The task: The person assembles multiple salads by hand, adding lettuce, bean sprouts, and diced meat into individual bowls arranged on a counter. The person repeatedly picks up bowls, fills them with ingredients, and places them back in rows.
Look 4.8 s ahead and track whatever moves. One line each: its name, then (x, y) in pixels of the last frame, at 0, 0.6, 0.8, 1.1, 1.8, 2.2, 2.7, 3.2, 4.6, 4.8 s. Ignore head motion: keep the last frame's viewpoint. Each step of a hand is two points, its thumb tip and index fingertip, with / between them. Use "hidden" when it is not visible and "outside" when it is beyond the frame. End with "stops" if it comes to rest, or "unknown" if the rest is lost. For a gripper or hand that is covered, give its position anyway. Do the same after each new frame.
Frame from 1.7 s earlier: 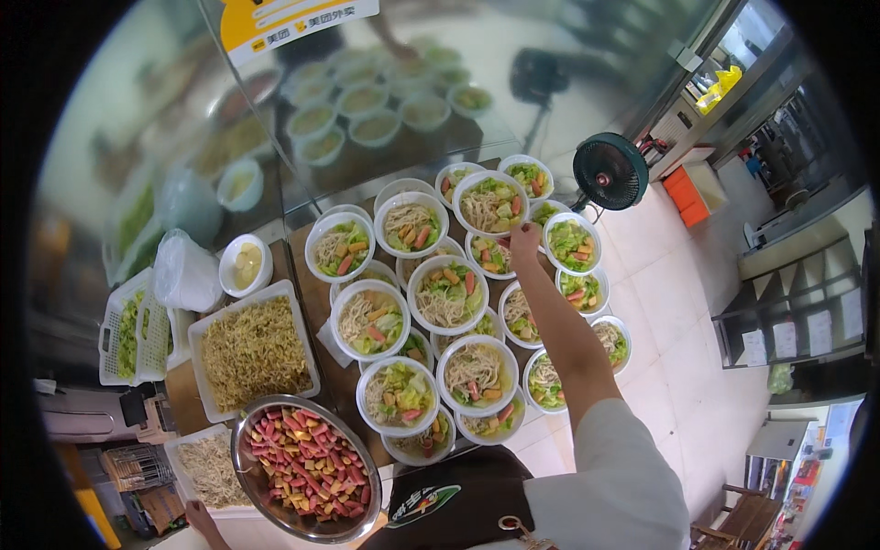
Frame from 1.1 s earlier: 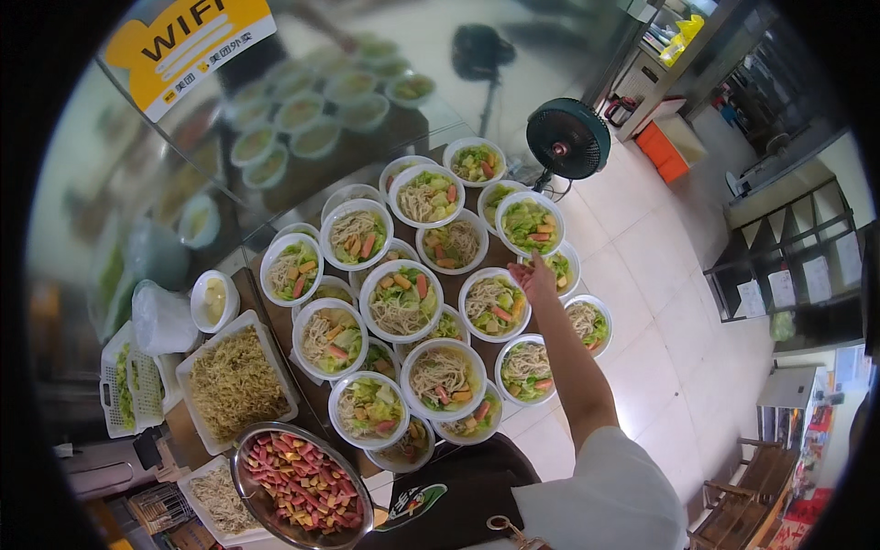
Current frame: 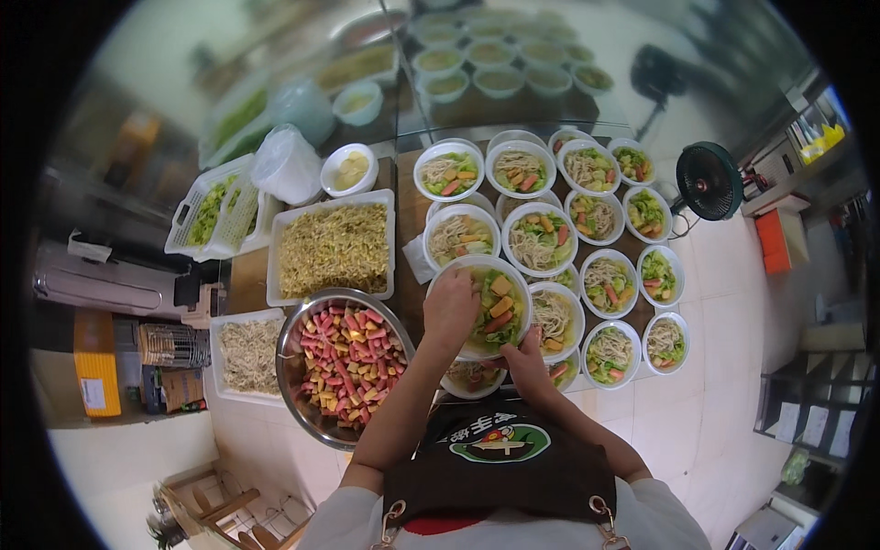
white bowl of lettuce, sausage and potato: (480, 307) (458, 304) (455, 303) (456, 300) (451, 282) (445, 275) (454, 273) (500, 281) (532, 238) (532, 238)
white bowl with potato slices at the bottom: (349, 169) (349, 169) (349, 169) (349, 169) (349, 169) (349, 169) (349, 169) (327, 178) (442, 263) (445, 274)
pale potato slices: hidden hidden hidden hidden (438, 268) (405, 235) (363, 183) (328, 179) (439, 274) (444, 282)
left hand: (474, 294)/(468, 278) (456, 291)/(452, 270) (458, 294)/(458, 272) (441, 287)/(434, 267) (416, 261)/(417, 249) (396, 236)/(400, 223) (347, 182)/(348, 172) (306, 195)/(298, 194) (375, 272)/(375, 268) (352, 256)/(345, 237)
right hand: (501, 346)/(505, 317) (485, 340)/(492, 312) (484, 341)/(488, 307) (483, 337)/(486, 305) (476, 318)/(477, 291) (469, 309)/(471, 285) (475, 306)/(479, 284) (510, 314)/(509, 295) (464, 264)/(466, 259) (467, 273)/(463, 273)

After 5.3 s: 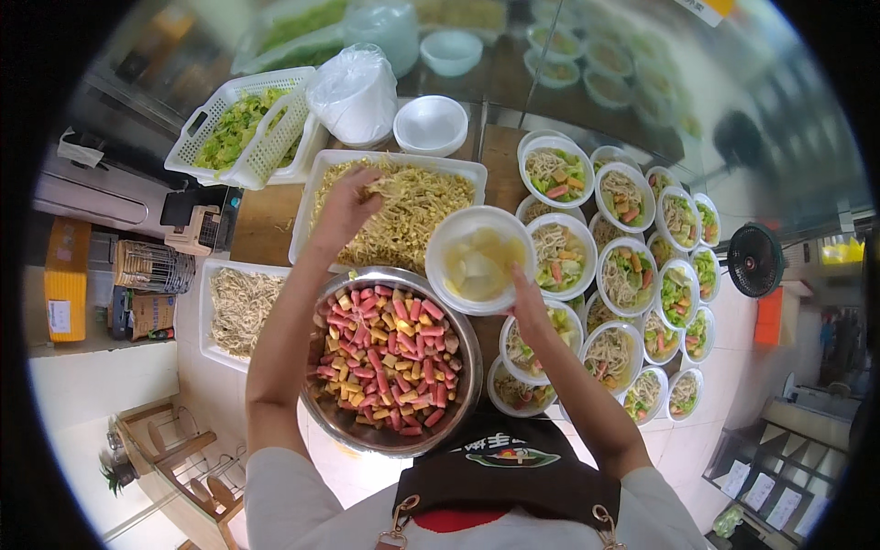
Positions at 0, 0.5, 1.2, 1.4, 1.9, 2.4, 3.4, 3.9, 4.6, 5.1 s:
white bowl with potato slices at the bottom: (480, 260) (442, 267) (462, 283) (457, 282) (440, 281) (395, 285) (333, 302) (337, 271) (375, 242) (370, 243)
handful of bean sprouts: (374, 186) (448, 272) (462, 286) (456, 287) (440, 284) (395, 289) (337, 284) (339, 255) hidden hidden
handful of pale mushroom strands: hidden hidden hidden hidden (224, 293) (214, 312) (326, 320) (334, 281) (378, 248) (373, 250)
left hand: (378, 200)/(384, 178) (432, 273)/(440, 248) (262, 308)/(250, 300) (268, 315)/(259, 308) (230, 293)/(224, 285) (221, 313)/(220, 305) (310, 320)/(318, 302) (320, 296)/(332, 281) (283, 134)/(279, 122) (244, 122)/(242, 109)
right hand: (516, 265)/(506, 264) (487, 263)/(470, 261) (502, 278)/(492, 275) (494, 277)/(485, 274) (472, 273)/(466, 271) (428, 276)/(420, 273) (366, 283)/(355, 284) (373, 256)/(365, 260) (412, 234)/(400, 238) (405, 237)/(395, 239)

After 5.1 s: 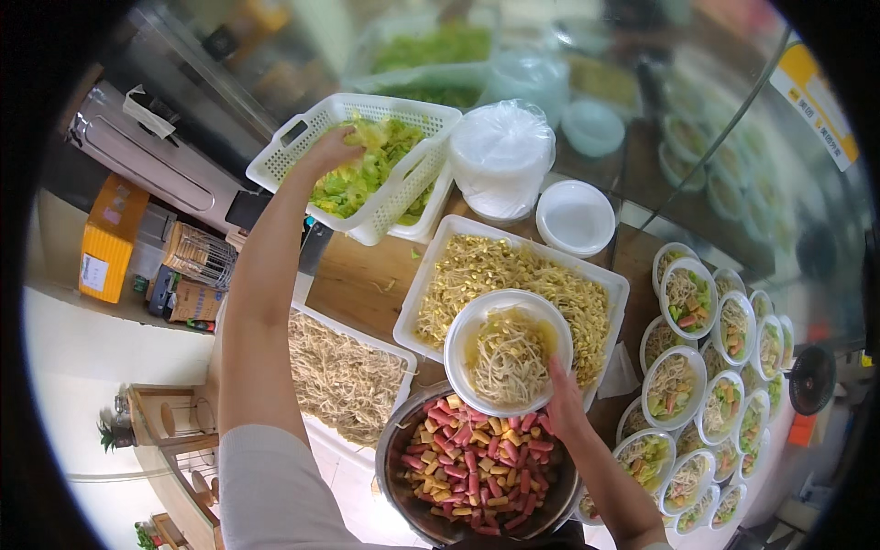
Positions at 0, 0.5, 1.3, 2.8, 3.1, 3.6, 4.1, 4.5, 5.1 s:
white bowl with potato slices at the bottom: (509, 352) (494, 350) (608, 473) (648, 470) (648, 469) (654, 473) (657, 482) (687, 479) (725, 493)
handful of pale mushroom strands: (509, 359) (495, 356) (603, 489) (646, 492) (646, 491) (650, 493) (652, 503) (676, 501) (717, 507)
handful of chopped lettuce: (357, 148) (386, 217) (636, 444) (642, 443) (642, 443) (647, 447) (654, 454) (688, 451) (727, 479)
handful of sausage and tofu pieces: hidden hidden hidden hidden hidden (517, 421) (647, 495) (680, 490) (721, 496)
left hand: (359, 150)/(357, 133) (383, 222)/(403, 189) (609, 444)/(617, 430) (488, 452)/(489, 439) (508, 428)/(502, 415) (518, 413)/(517, 401) (627, 480)/(639, 460) (480, 445)/(480, 432) (421, 443)/(421, 432)
right hand: (553, 358)/(532, 349) (539, 344)/(518, 335) (636, 439)/(601, 425) (677, 452)/(656, 438) (678, 453)/(656, 439) (677, 456)/(655, 442) (674, 464)/(651, 447) (694, 471)/(673, 454) (717, 500)/(703, 493)

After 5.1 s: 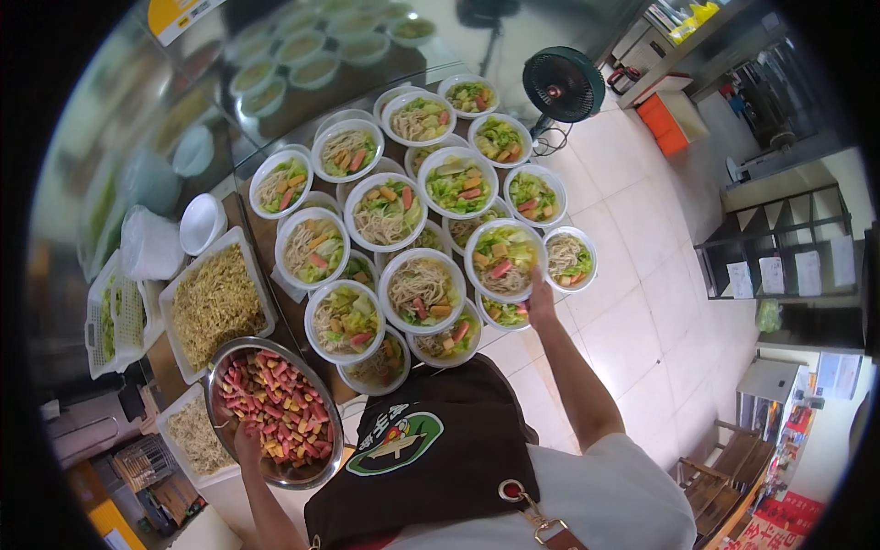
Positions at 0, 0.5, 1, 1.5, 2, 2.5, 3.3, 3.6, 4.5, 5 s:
white bowl of mushrooms, lettuce and sausage: (568, 258) (568, 258) (577, 263) (433, 277) (354, 296) (352, 302) (301, 344) (315, 342) (336, 319) (337, 312)
pinch of pale mushroom strands: hidden hidden hidden (425, 276) (314, 310) (129, 372) hidden hidden hidden hidden
pale potato slice: hidden hidden hidden hidden hidden hidden hidden hidden (307, 319) (332, 327)
left hand: (256, 431)/(252, 424) (249, 418)/(245, 410) (249, 385)/(247, 376) (412, 293)/(429, 269) (292, 304)/(304, 286) (103, 383)/(102, 361) (287, 374)/(282, 351) (287, 359)/(280, 341) (307, 321)/(307, 300) (320, 316)/(322, 310)
right hand: (534, 266)/(518, 273) (543, 274)/(546, 279) (583, 287)/(584, 278) (475, 306)/(471, 270) (405, 313)/(396, 280) (398, 319)/(390, 298) (345, 347)/(329, 313) (357, 349)/(344, 319) (378, 336)/(371, 302) (380, 325)/(378, 287)

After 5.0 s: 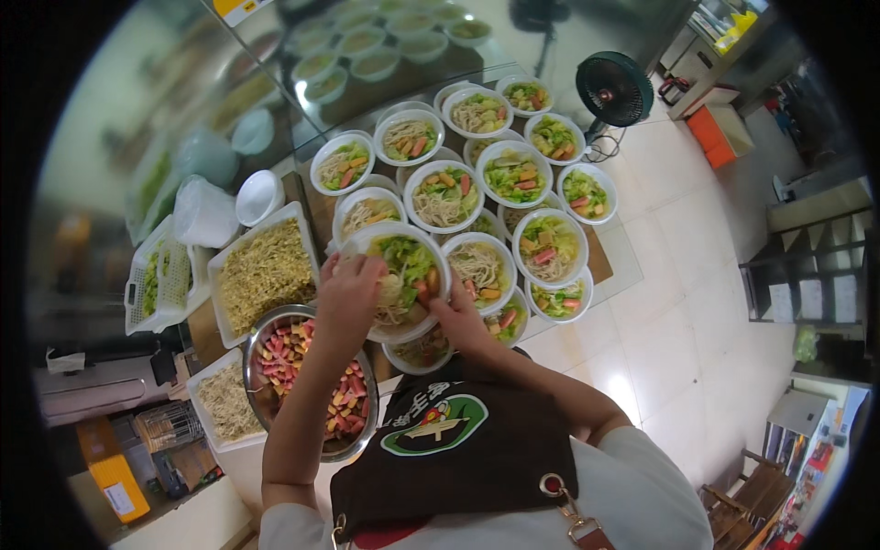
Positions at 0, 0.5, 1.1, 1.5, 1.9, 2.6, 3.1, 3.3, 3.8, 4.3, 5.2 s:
white bowl of mushrooms, lettuce and sausage: (390, 282) (397, 278) (394, 284) (428, 282) (563, 262) (617, 263) stops
white bowl of lettuce and sausage: (587, 194) (587, 194) (587, 194) (587, 194) (587, 194) (587, 194) (597, 193) (614, 181) (454, 258) (443, 264) (425, 268)
left hand: (376, 277)/(378, 272) (382, 278)/(382, 254) (373, 277)/(374, 259) (430, 288)/(436, 272) (448, 224)/(457, 208) (339, 285)/(341, 281) (312, 326)/(313, 321) (322, 325)/(322, 320) (460, 275)/(461, 241) (442, 289)/(432, 253) (425, 313)/(438, 276)
right hand: (431, 298)/(433, 263) (434, 297)/(435, 263) (433, 303)/(433, 268) (465, 304)/(468, 274) (588, 296)/(590, 278) (637, 280)/(645, 280) (619, 207)/(616, 203) (640, 206)/(634, 197) (502, 279)/(498, 253) (488, 284)/(487, 259) (472, 282)/(467, 257)

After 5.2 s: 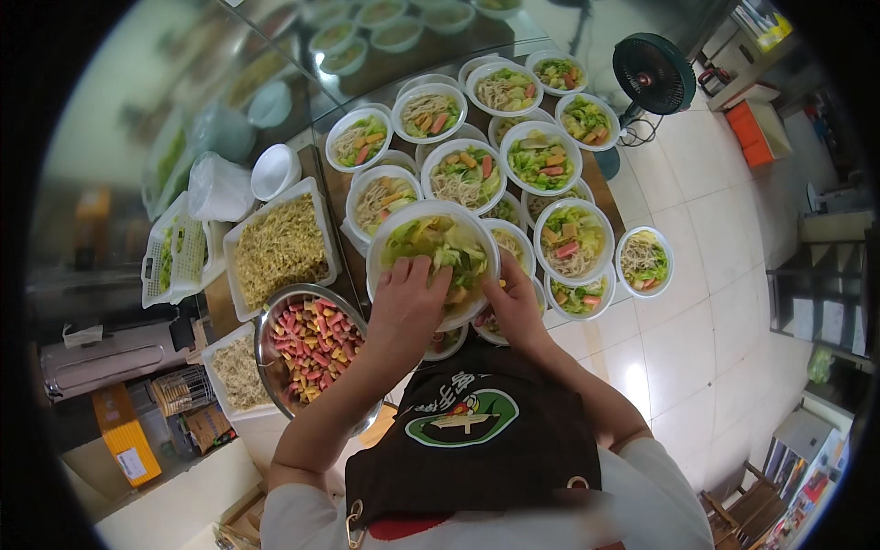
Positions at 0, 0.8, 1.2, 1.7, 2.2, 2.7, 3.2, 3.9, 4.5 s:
white bowl of lettuce and sausage: (433, 264) (428, 271) (431, 264) (430, 261) (441, 257) (453, 251) (452, 251) (445, 249) (451, 253)
pale potato slices: hidden (410, 263) (437, 272) (441, 275) (423, 260) (437, 253) (451, 262) (447, 267) (449, 275)
left hand: (432, 308)/(447, 271) (425, 278)/(419, 248) (428, 291)/(427, 250) (437, 293)/(438, 272) (418, 271)/(420, 247) (440, 262)/(444, 235) (449, 284)/(456, 266) (436, 272)/(441, 243) (439, 266)/(441, 239)
right hand: (484, 278)/(481, 249) (477, 282)/(476, 247) (483, 277)/(479, 245) (484, 272)/(482, 240) (489, 272)/(488, 240) (500, 268)/(497, 236) (500, 269)/(500, 237) (498, 268)/(495, 233) (501, 270)/(498, 240)

